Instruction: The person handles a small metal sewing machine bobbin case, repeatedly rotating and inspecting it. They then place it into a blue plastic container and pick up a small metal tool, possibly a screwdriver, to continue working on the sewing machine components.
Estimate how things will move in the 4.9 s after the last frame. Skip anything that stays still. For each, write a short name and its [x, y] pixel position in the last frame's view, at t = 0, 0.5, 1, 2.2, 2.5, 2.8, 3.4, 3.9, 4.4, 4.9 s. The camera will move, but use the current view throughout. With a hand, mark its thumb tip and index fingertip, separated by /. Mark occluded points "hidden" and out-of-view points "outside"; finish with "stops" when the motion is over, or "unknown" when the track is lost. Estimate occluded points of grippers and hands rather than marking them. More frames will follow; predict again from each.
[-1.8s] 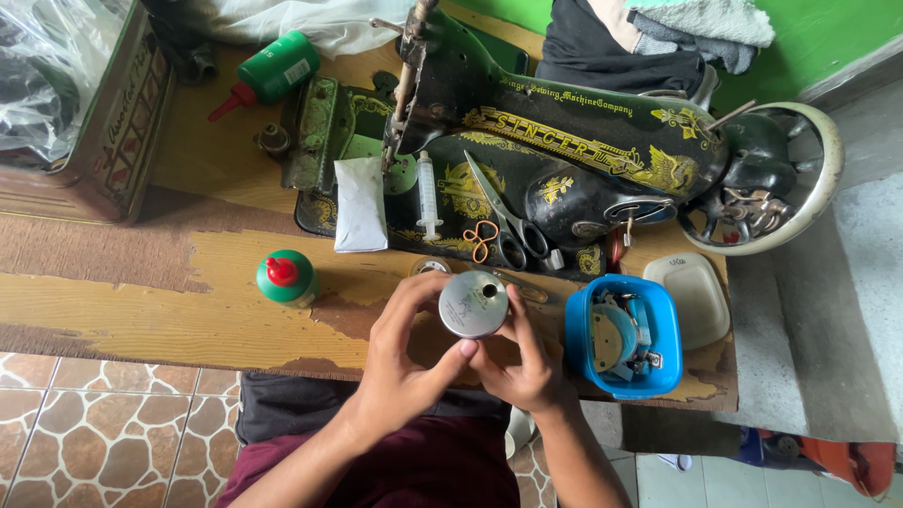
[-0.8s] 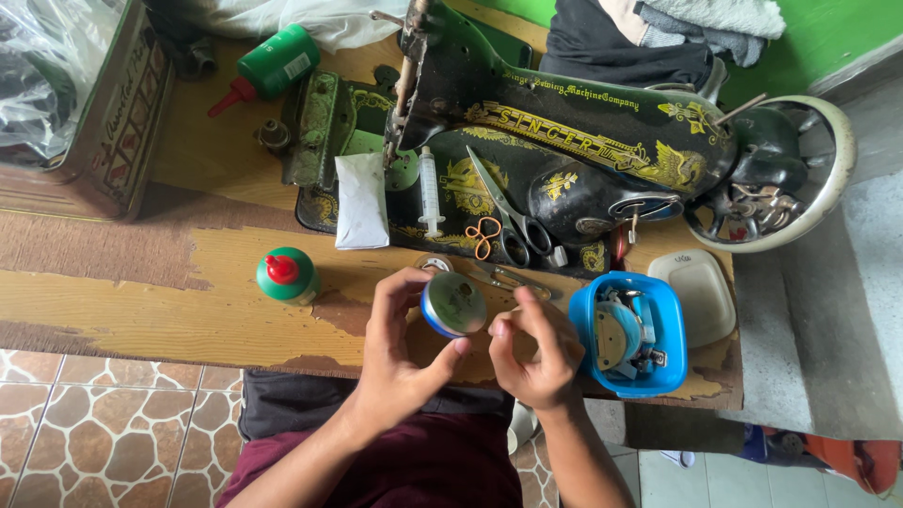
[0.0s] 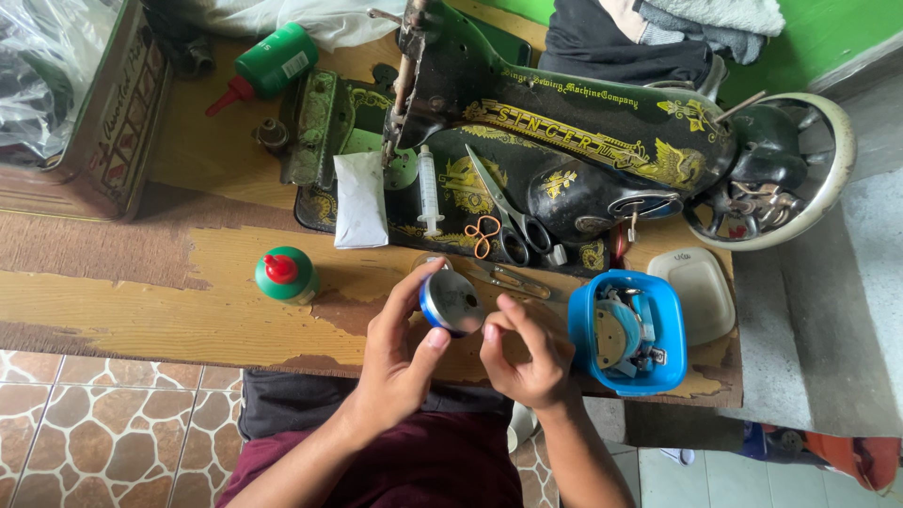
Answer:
small round blue and silver case with a hole: [451, 302] [457, 303] [467, 308] [459, 326] [462, 330] [461, 321] [446, 315] [458, 340] [461, 333] [476, 320]
left hand: [450, 331]/[436, 263] [466, 338]/[436, 269] [470, 342]/[462, 283] [481, 351]/[467, 300] [487, 365]/[459, 288] [486, 368]/[433, 269] [472, 346]/[445, 280] [476, 361]/[476, 304] [464, 343]/[463, 308] [457, 327]/[466, 304]
right hand: [492, 320]/[503, 293] [493, 322]/[499, 310] [480, 329]/[522, 283] [468, 344]/[490, 296] [472, 350]/[492, 301] [471, 327]/[492, 297] [463, 339]/[465, 311] [459, 348]/[483, 306] [457, 353]/[484, 306] [458, 347]/[501, 291]

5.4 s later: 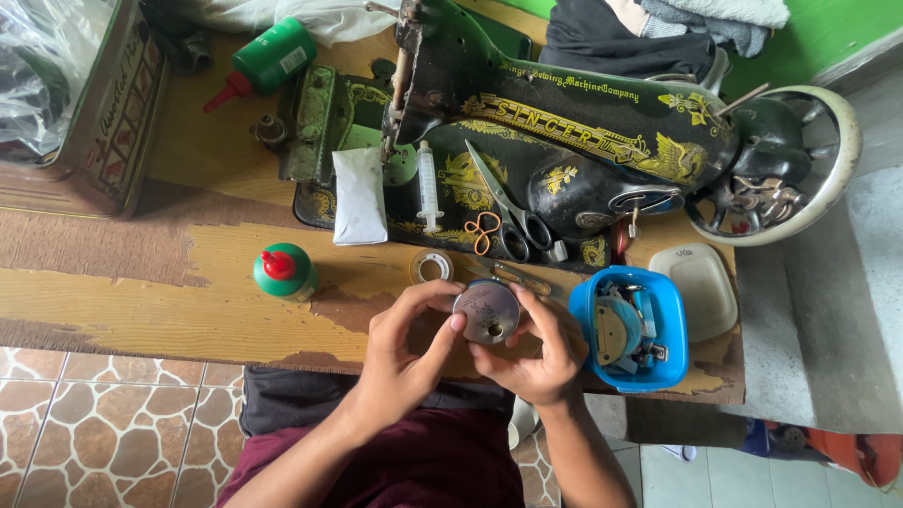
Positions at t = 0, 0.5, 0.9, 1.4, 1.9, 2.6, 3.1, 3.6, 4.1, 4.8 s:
small round blue and silver case with a hole: [485, 312] [480, 315] [479, 314] [474, 312] [489, 305] [494, 303] [496, 312] [497, 315] [500, 321] [497, 327]
left hand: [461, 319]/[459, 287] [476, 328]/[458, 291] [478, 336]/[456, 290] [473, 332]/[451, 290] [466, 332]/[463, 277] [472, 337]/[466, 280] [478, 342]/[451, 310] [485, 344]/[456, 307] [487, 356]/[479, 291] [494, 363]/[466, 308]
right hand: [470, 335]/[518, 285] [468, 339]/[515, 293] [467, 338]/[513, 293] [477, 330]/[510, 297] [476, 329]/[521, 277] [495, 325]/[521, 272] [507, 329]/[518, 282] [511, 328]/[512, 284] [516, 337]/[514, 286] [514, 337]/[498, 294]

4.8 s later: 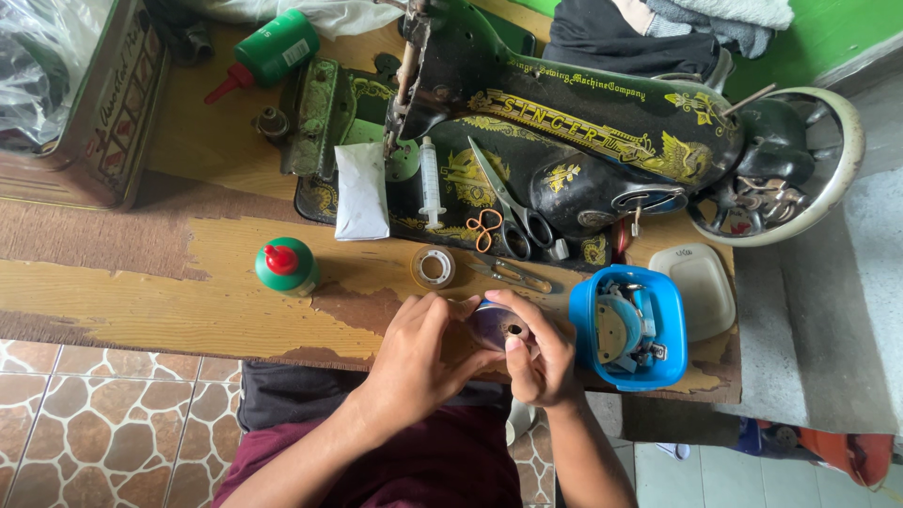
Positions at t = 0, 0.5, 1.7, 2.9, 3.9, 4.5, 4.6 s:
small round blue and silver case with a hole: [498, 325] [499, 327] [500, 332] [469, 322] [473, 330] [487, 314] [489, 315]
left hand: [495, 361]/[468, 305] [495, 363]/[466, 314] [495, 362]/[475, 296] [494, 357]/[465, 285] [492, 363]/[477, 287] [485, 342]/[471, 282] [485, 344]/[473, 285]
right hand: [515, 335]/[500, 292] [517, 337]/[501, 294] [509, 331]/[501, 296] [506, 363]/[497, 308] [485, 343]/[499, 301] [458, 346]/[502, 285] [458, 346]/[502, 282]

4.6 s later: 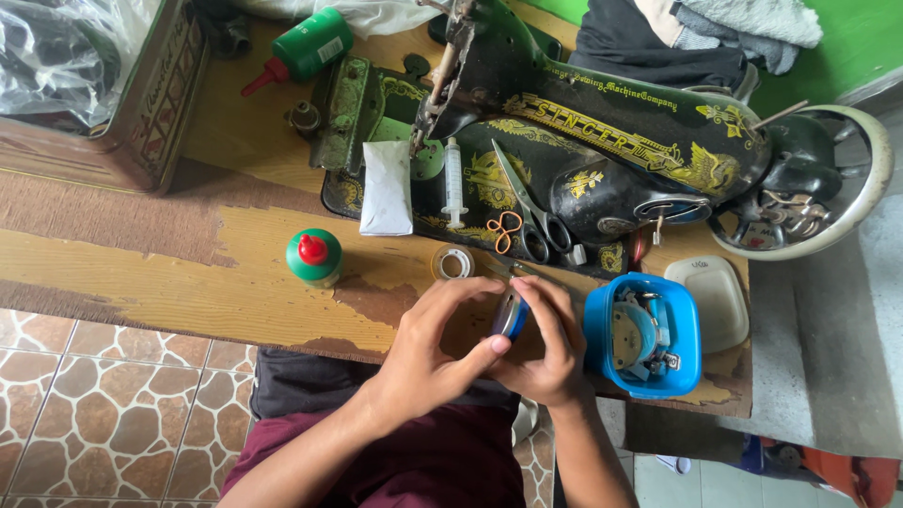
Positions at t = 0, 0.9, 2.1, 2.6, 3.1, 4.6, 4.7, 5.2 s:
small round blue and silver case with a hole: [509, 315] [490, 321] [499, 314] [495, 300] [490, 287] [505, 295] [504, 294] [494, 301]
left hand: [504, 343]/[495, 285] [512, 349]/[484, 278] [507, 352]/[493, 270] [509, 335]/[487, 267] [506, 316]/[475, 249] [514, 329]/[491, 260] [514, 331]/[486, 264] [503, 337]/[474, 272]
right hand: [475, 345]/[523, 283] [489, 331]/[506, 297] [478, 337]/[531, 294] [491, 319]/[520, 281] [494, 303]/[515, 262] [481, 309]/[531, 273] [483, 309]/[529, 270] [498, 317]/[518, 267]

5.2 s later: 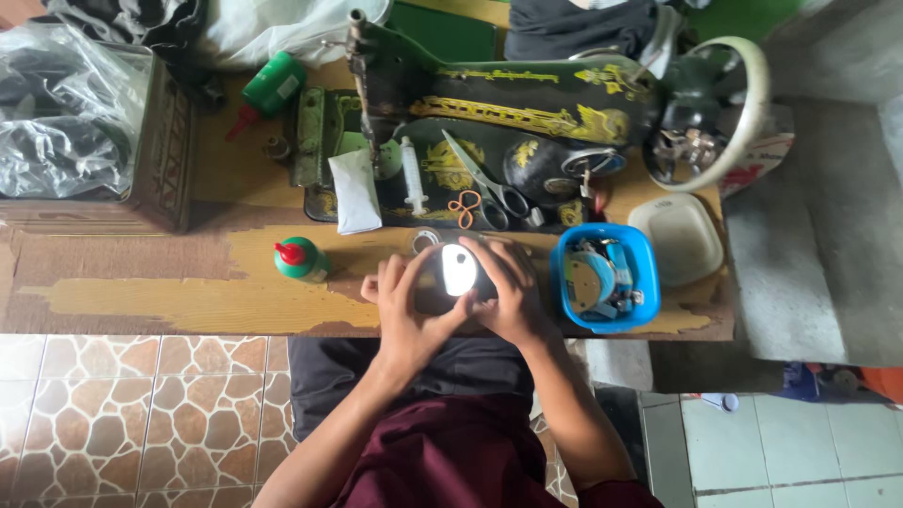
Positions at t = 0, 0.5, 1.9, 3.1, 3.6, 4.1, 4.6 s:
small round blue and silver case with a hole: [456, 270] [454, 270] [454, 274] [452, 279] [455, 280] [446, 278] [441, 282]
left hand: [473, 299]/[435, 249] [472, 301]/[443, 250] [466, 300]/[444, 253] [467, 304]/[443, 255] [447, 320]/[422, 253] [427, 299]/[420, 273] [415, 296]/[420, 274]
right hand: [461, 282]/[467, 238] [459, 286]/[469, 240] [449, 296]/[468, 249] [463, 291]/[468, 249] [443, 307]/[471, 257] [450, 294]/[461, 262] [462, 287]/[458, 270]

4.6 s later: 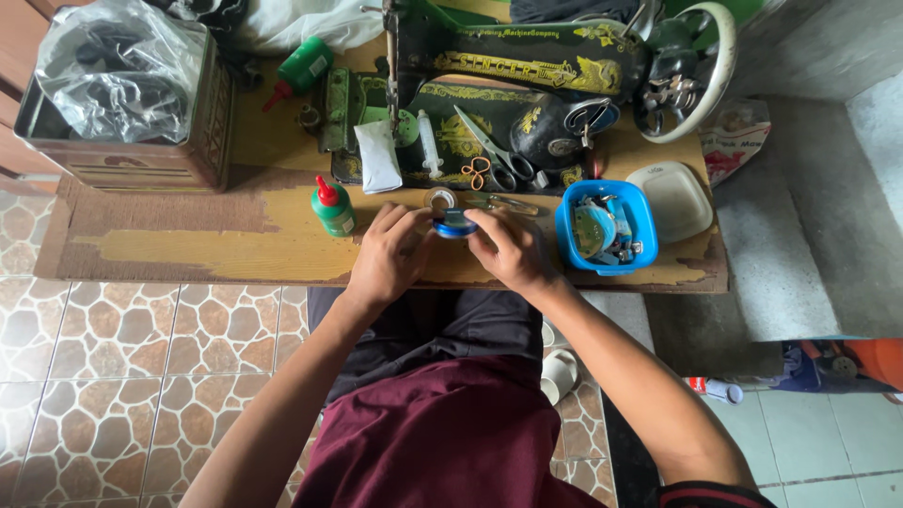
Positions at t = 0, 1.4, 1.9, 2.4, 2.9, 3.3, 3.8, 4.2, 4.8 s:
left hand: [431, 236]/[436, 211] [442, 243]/[435, 199] [437, 239]/[435, 208] [459, 253]/[435, 198] [457, 251]/[440, 193] [457, 252]/[442, 196] [441, 252]/[438, 203] [448, 243]/[436, 196] [449, 244]/[429, 196]
right hand: [473, 232]/[470, 210] [467, 236]/[473, 200] [472, 234]/[475, 210] [470, 238]/[473, 224] [467, 241]/[480, 191] [469, 246]/[474, 193] [476, 233]/[472, 203] [474, 232]/[478, 216] [472, 231]/[473, 210]

